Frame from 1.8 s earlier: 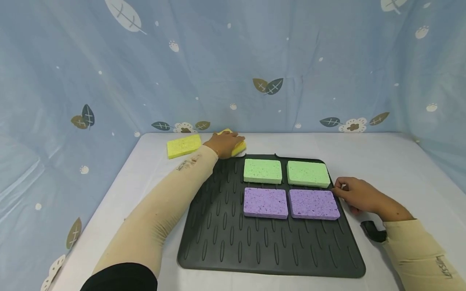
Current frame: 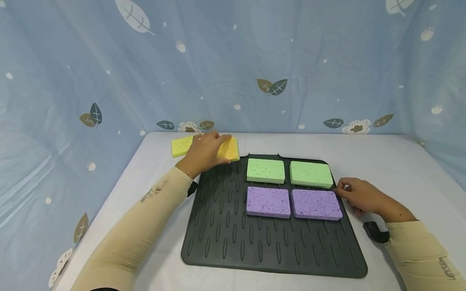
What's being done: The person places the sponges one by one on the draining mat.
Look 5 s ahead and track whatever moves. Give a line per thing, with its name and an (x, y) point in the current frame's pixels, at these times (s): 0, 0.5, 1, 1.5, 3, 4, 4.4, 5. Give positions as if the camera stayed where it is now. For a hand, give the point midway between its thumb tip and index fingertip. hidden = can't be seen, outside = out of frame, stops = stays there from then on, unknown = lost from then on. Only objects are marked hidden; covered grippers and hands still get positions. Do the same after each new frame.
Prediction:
golden-yellow wavy-edged sponge: (224, 148) (228, 160) (228, 167) stops
left hand: (229, 150) (235, 163) (236, 168) (236, 169) (217, 144) (197, 140) (195, 141) unknown

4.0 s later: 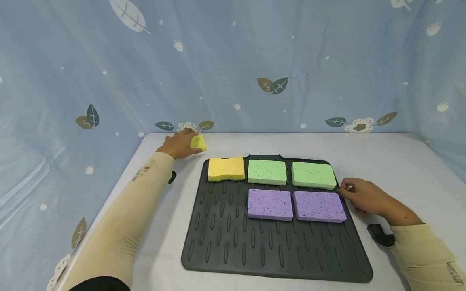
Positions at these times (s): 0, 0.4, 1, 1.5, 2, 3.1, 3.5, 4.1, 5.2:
lemon-yellow rectangular sponge: (191, 144) (192, 144) (192, 144) (192, 144) (192, 146) (205, 157) (212, 169) (220, 189) (225, 202)

